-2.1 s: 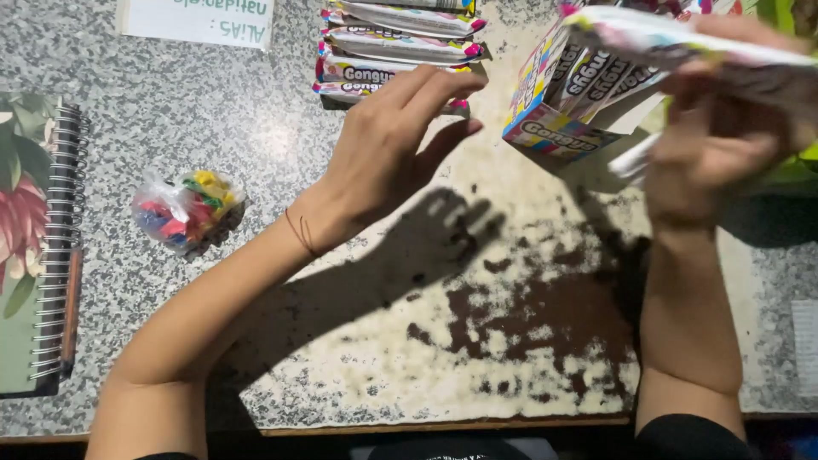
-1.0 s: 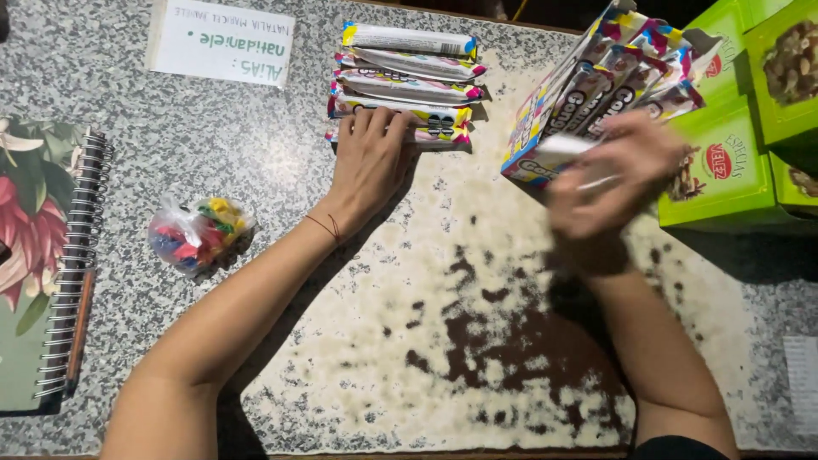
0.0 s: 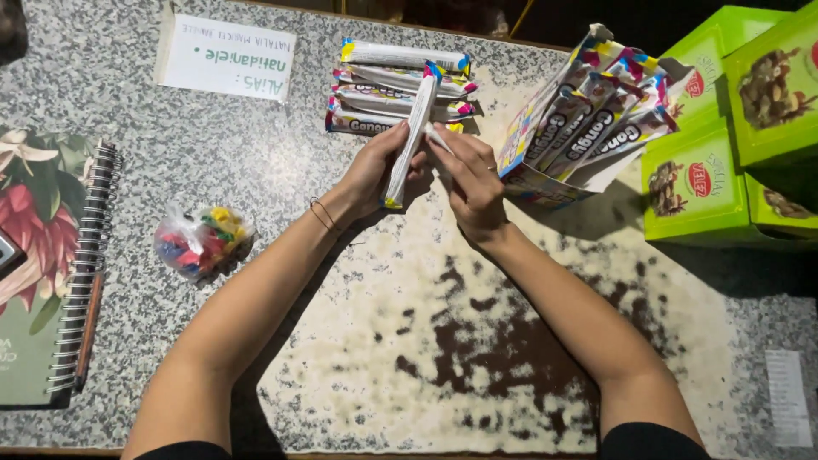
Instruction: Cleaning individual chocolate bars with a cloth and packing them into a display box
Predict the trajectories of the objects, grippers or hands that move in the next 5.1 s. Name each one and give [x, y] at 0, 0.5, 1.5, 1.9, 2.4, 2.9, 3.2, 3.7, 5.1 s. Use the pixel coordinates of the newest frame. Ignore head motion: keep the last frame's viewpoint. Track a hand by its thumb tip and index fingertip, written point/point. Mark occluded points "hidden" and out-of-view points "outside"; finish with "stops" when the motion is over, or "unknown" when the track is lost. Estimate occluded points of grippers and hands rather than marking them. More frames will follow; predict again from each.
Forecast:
white cleaning cloth: [437, 138] [416, 134] [390, 186] [413, 141] [418, 138] [408, 155] [415, 152] [424, 130] [477, 140]
Gongys wrapped bar: [413, 134] [407, 121] [403, 124] [426, 135] [425, 146] [413, 155] [410, 169] [412, 181] [445, 119]
left hand: [406, 128]/[429, 123] [404, 117]/[424, 107] [399, 111]/[433, 101] [419, 138]/[445, 127] [426, 149]/[438, 117] [414, 126]/[430, 107] [413, 126]/[435, 113] [435, 164]/[441, 119] [429, 145]/[448, 144]
right hand: [440, 157]/[427, 144] [432, 166]/[411, 146] [401, 212]/[382, 199] [437, 163]/[411, 140] [435, 166]/[415, 143] [443, 171]/[410, 155] [445, 174]/[413, 153] [461, 161]/[428, 131] [467, 140]/[493, 91]

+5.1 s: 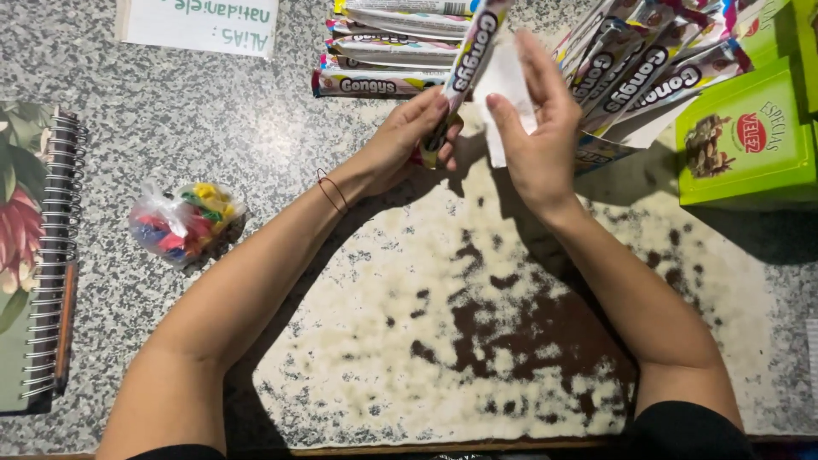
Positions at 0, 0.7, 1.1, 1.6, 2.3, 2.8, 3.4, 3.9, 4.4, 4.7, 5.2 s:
white cleaning cloth: [504, 97] [410, 141] [430, 115] [437, 118] [450, 93] [461, 74] [488, 155] [780, 76] [653, 119] [733, 52] [466, 127]
Gongys wrapped bar: [464, 74] [430, 63] [443, 74] [452, 107] [446, 159] [447, 148] [450, 154] [720, 48] [636, 82] stops
left hand: [445, 106]/[466, 105] [418, 78]/[457, 83] [437, 88]/[462, 89] [457, 158]/[470, 91] [458, 175]/[477, 96] [450, 181]/[470, 90] [450, 181]/[474, 162] [438, 129]/[485, 142] [445, 134]/[485, 146] [448, 134]/[480, 145] [404, 96]/[408, 84]
right hand: [490, 98]/[524, 34] [427, 170]/[400, 162] [433, 143]/[418, 134] [455, 145]/[431, 129] [472, 122]/[453, 99] [487, 114]/[467, 76] [460, 115]/[465, 126] [722, 26]/[731, 22] [657, 77]/[653, 57] [775, 17]/[749, 105] [465, 143]/[459, 139]

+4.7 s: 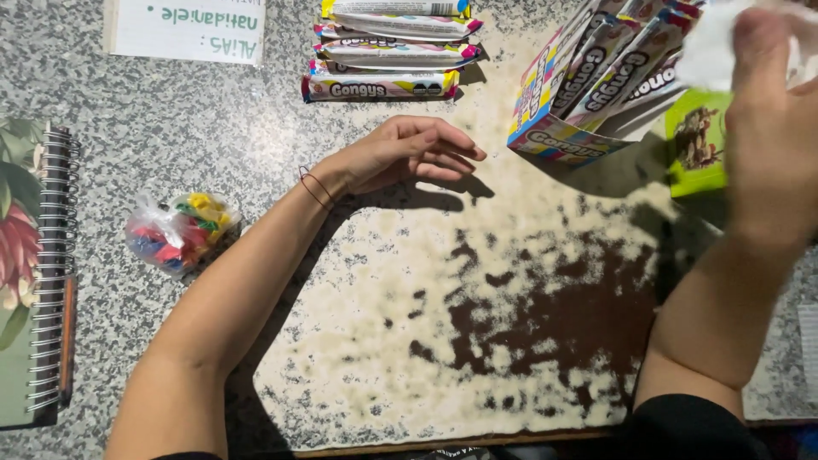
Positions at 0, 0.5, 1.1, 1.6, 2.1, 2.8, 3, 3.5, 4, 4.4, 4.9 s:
white cleaning cloth: [716, 49] [457, 131] [475, 88] [384, 153] [381, 165] [403, 141] [434, 107] [417, 136] [444, 98] [454, 101] [435, 119]
Gongys wrapped bar: [380, 88] [382, 91] [400, 89] [404, 105] [397, 103] [425, 109] [438, 128] [420, 153] [442, 166] [432, 144] [421, 104]
left hand: [438, 139]/[471, 148] [395, 101]/[398, 89] [399, 62]/[427, 65] [400, 79]/[440, 88] [393, 77]/[421, 90] [422, 99]/[474, 100] [438, 135]/[448, 128] [415, 88]/[442, 90] [458, 140]/[471, 107] [433, 108]/[427, 82] [404, 89]/[390, 60]
right hand: [755, 13]/[733, 100] [457, 146]/[450, 142] [490, 118]/[484, 84] [400, 184]/[379, 167] [398, 184]/[376, 177] [418, 170]/[397, 152] [423, 173]/[436, 110] [431, 153]/[415, 137] [471, 119]/[449, 93] [490, 129]/[466, 97] [442, 150]/[439, 115]

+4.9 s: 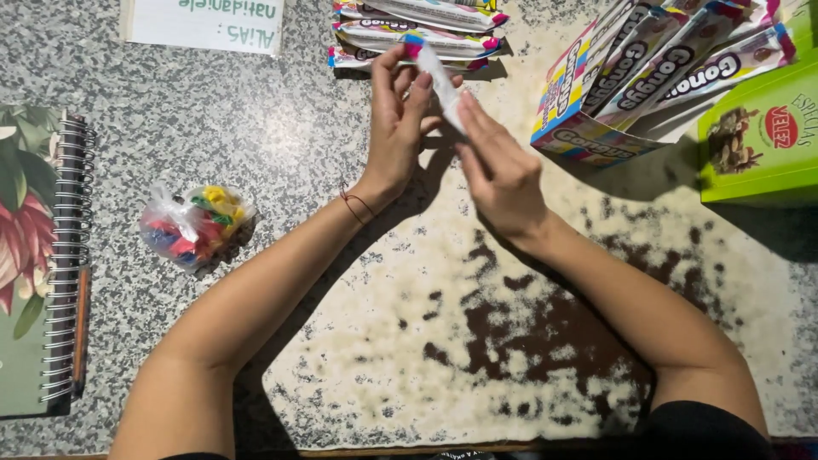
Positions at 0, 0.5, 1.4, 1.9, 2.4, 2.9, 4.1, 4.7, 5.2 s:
white cleaning cloth: [458, 112] [469, 157] [489, 131] [437, 148] [461, 134] [462, 98] [460, 104] [456, 103] [500, 105]
Gongys wrapped bar: [445, 96] [442, 99] [455, 80] [436, 68] [436, 71] [474, 75] [472, 135] [470, 167] [454, 114]
left hand: [427, 80]/[412, 49] [451, 89]/[449, 82] [462, 109]/[479, 94] [441, 88]/[472, 79] [442, 84]/[472, 78] [454, 97]/[484, 102] [479, 179]/[473, 73] [480, 173]/[483, 83] [455, 115]/[456, 57]
right hand: [462, 145]/[463, 108] [435, 163]/[452, 115] [470, 127]/[500, 87] [452, 158]/[433, 147] [468, 145]/[457, 139] [468, 133]/[451, 115] [488, 122]/[470, 95] [461, 146]/[463, 94] [533, 114]/[505, 75]

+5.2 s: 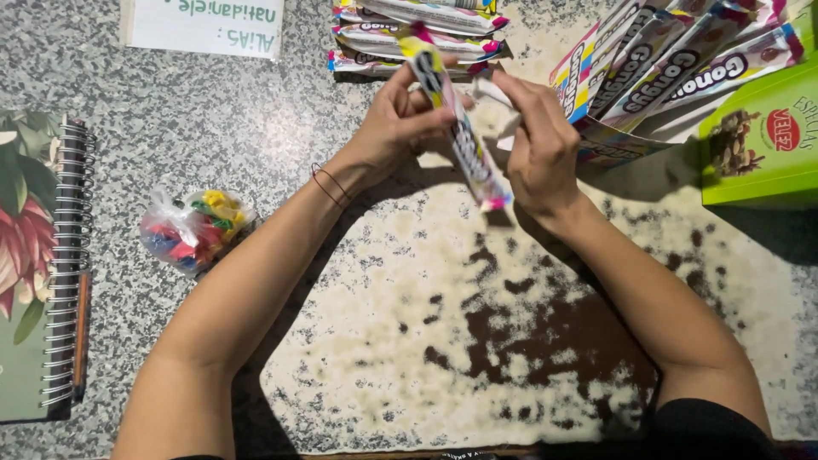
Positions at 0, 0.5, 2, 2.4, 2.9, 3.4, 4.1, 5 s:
white cleaning cloth: [500, 109] [507, 159] [697, 112] [458, 155] [461, 142] [493, 124] [478, 97] [416, 158]
Gongys wrapped bar: [454, 118] [485, 102] hidden hidden hidden hidden hidden hidden
Gongys wrapped bar: [417, 42] [417, 42] [417, 42] [415, 55] [417, 78] [440, 60] [461, 92] [428, 80]
Gongys wrapped bar: [408, 65] [408, 65] [408, 65] [409, 77] [417, 103] stops
left hand: [454, 119]/[455, 61] [454, 128]/[456, 94] [438, 92]/[436, 69] [421, 83]/[408, 45] [419, 81]/[409, 72] [442, 87]/[445, 65] [444, 101]/[457, 66] [421, 83]/[444, 74]
right hand: [532, 117]/[504, 79] [513, 112]/[497, 95] [738, 80]/[771, 53] [474, 158]/[466, 165] [485, 148]/[462, 136] [504, 130]/[497, 103] [491, 141]/[482, 117] [440, 193]/[409, 181]

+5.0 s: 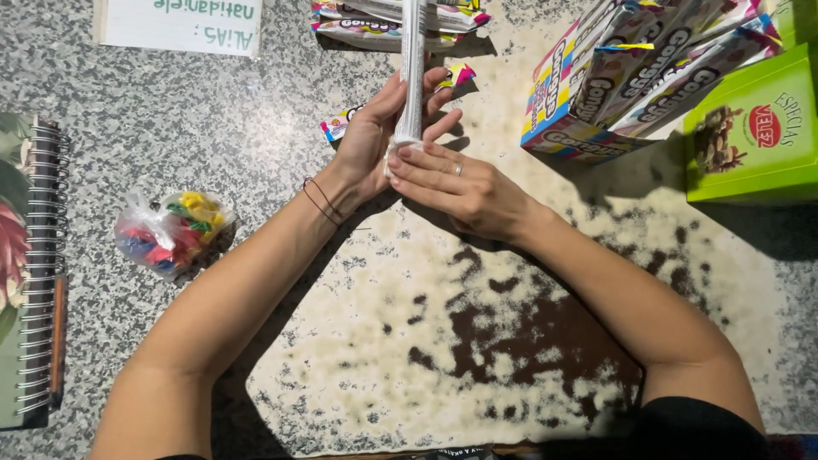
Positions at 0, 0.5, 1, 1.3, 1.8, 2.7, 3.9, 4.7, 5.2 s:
white cleaning cloth: [400, 157] [426, 115] [448, 95] [454, 93] [438, 122] [464, 85] [517, 125] [416, 141] [426, 125]
Gongys wrapped bar: [412, 77] [435, 84] [445, 95] [464, 123] [454, 160] [445, 141] [481, 101] [444, 69] [445, 70]
left hand: [405, 81]/[428, 71] [433, 99]/[462, 81] [444, 130]/[462, 86] [457, 158]/[472, 118] [465, 183]/[461, 87] [451, 150]/[454, 80] [439, 126]/[456, 134] [414, 82]/[461, 91] [434, 100]/[454, 82]
right hand: [425, 192]/[393, 181] [436, 160]/[414, 134] [460, 142]/[440, 116] [445, 145]/[451, 111] [451, 187]/[432, 141] [466, 132]/[485, 90] [500, 102]/[535, 59] [422, 176]/[400, 165] [444, 158]/[412, 148]

